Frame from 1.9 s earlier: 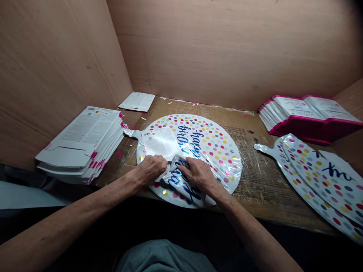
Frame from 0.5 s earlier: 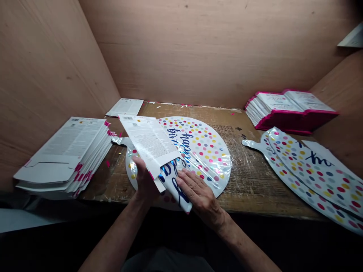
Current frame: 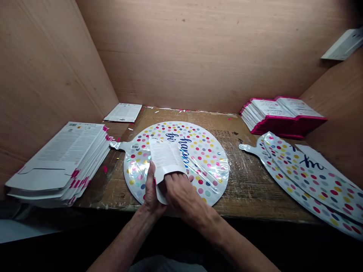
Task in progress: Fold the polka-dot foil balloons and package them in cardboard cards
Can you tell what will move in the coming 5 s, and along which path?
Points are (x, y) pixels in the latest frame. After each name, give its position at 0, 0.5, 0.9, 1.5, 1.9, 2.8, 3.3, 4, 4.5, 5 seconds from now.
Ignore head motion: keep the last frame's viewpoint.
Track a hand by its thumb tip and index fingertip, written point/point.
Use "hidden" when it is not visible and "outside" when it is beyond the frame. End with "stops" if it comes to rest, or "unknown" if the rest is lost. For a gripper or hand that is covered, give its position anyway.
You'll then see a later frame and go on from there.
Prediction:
white printed cardboard sleeve: (167, 162) (184, 183) (190, 185) (192, 182) (190, 176) (167, 153) (141, 125) (121, 111) stops
polka-dot foil birthday balloon: (184, 157) (184, 157) (184, 157) (184, 157) (184, 157) (184, 157) (184, 157) (176, 161) (179, 163) (180, 167)
left hand: (151, 163)/(180, 164) (188, 183)/(190, 175) (190, 186)/(191, 173) (193, 188)/(194, 180) (187, 206)/(185, 205) (165, 166)/(164, 165) (129, 130)/(131, 133) (126, 169)/(121, 174) (122, 159)/(126, 161) (131, 157)/(132, 150)
right hand: (172, 188)/(166, 176) (197, 206)/(191, 202) (191, 202)/(192, 202) (207, 223)/(202, 211) (201, 204)/(200, 204) (169, 173)/(171, 171) (151, 184)/(149, 186) (128, 150)/(129, 152) (133, 148)/(136, 153) (165, 145)/(165, 150)

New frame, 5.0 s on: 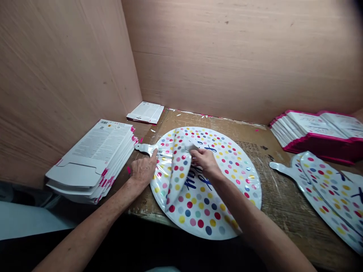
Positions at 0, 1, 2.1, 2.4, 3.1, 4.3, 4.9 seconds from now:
polka-dot foil birthday balloon: (204, 178) (244, 182) (214, 147) (215, 147) (226, 158) (188, 161) (192, 187)
left hand: (154, 160)/(154, 152) (230, 180)/(209, 207) (190, 150)/(185, 142) (208, 148)/(204, 137) (204, 142)/(196, 139) (174, 171)/(170, 165) (177, 183)/(192, 185)
right hand: (190, 152)/(189, 158) (247, 219)/(261, 195) (242, 149)/(243, 152) (241, 151)/(242, 152) (228, 180)/(227, 180) (194, 163)/(197, 153) (206, 212)/(192, 204)

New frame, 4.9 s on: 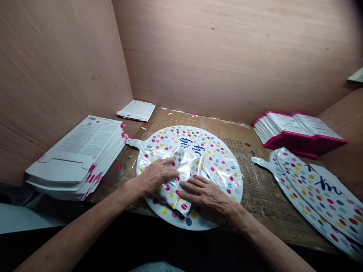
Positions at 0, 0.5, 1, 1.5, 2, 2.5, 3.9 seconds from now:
polka-dot foil birthday balloon: (179, 180) (180, 166) (180, 168) (188, 194) (198, 198) (211, 199) (177, 186)
white printed cardboard sleeve: (77, 148) (77, 148) (77, 148) (77, 148) (121, 158) (159, 167) (156, 153)
left hand: (165, 177)/(180, 179) (166, 165)/(162, 161) (169, 164)/(160, 157) (132, 160)/(128, 155) unknown
right hand: (192, 203)/(180, 196) (191, 160)/(197, 170) (176, 162)/(179, 158) (184, 174)/(191, 180) (195, 180)/(199, 186) (210, 182)/(212, 188) (175, 169)/(179, 165)

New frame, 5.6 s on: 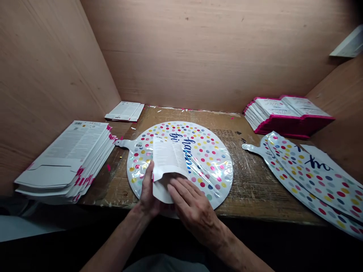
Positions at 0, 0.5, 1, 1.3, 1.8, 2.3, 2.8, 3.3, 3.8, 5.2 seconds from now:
white printed cardboard sleeve: (169, 162) (195, 182) (195, 184) (198, 186) (193, 183) (208, 184) (181, 158) (142, 124) (120, 112) (120, 112)
polka-dot foil birthday balloon: (187, 160) (187, 160) (187, 160) (187, 160) (187, 160) (187, 160) (187, 160) (187, 160) (187, 160) (180, 164)
left hand: (158, 164)/(178, 173) (193, 181)/(195, 173) (196, 186)/(195, 176) (197, 185)/(199, 176) (196, 229)/(196, 210) (194, 197)/(182, 181) (175, 173)/(172, 170) (133, 133)/(135, 137) unknown
right hand: (175, 198)/(169, 186) (200, 200)/(197, 197) (194, 201)/(199, 202) (215, 234)/(225, 233) (208, 217)/(203, 211) (215, 215)/(210, 204) (179, 184)/(182, 181) (148, 208)/(149, 208) (151, 174)/(155, 180) (137, 150)/(136, 155)

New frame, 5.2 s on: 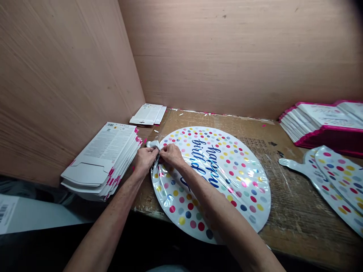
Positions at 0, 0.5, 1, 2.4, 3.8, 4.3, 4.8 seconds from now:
polka-dot foil birthday balloon: (210, 175) (208, 176) (232, 183) (232, 145) (223, 172) (205, 188) (199, 162)
left hand: (158, 151)/(158, 154) (156, 148)/(155, 151) (209, 234)/(195, 236) (199, 154)/(195, 158) unknown
right hand: (162, 153)/(160, 158) (204, 153)/(204, 158) (247, 162)/(249, 154) unknown

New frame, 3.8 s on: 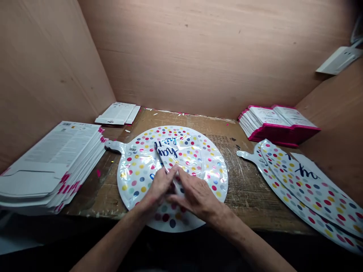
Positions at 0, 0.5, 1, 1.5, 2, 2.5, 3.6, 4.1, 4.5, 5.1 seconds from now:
polka-dot foil birthday balloon: (180, 166) (170, 180) (169, 160) (174, 154) (169, 181) (168, 162) (178, 203) (185, 201) (197, 203) (160, 202)
white printed cardboard sleeve: (50, 157) (50, 157) (50, 157) (50, 157) (50, 157) (50, 157) (53, 159) (90, 161) (114, 163) (143, 165)
right hand: (177, 192)/(177, 169) (186, 187)/(177, 183) (180, 155)/(184, 163) (161, 165)/(160, 162) (184, 185)/(177, 182) (173, 155)/(178, 154) (172, 182)/(178, 188) (179, 183)/(183, 189) (193, 184)/(193, 188) (155, 181)/(162, 185)

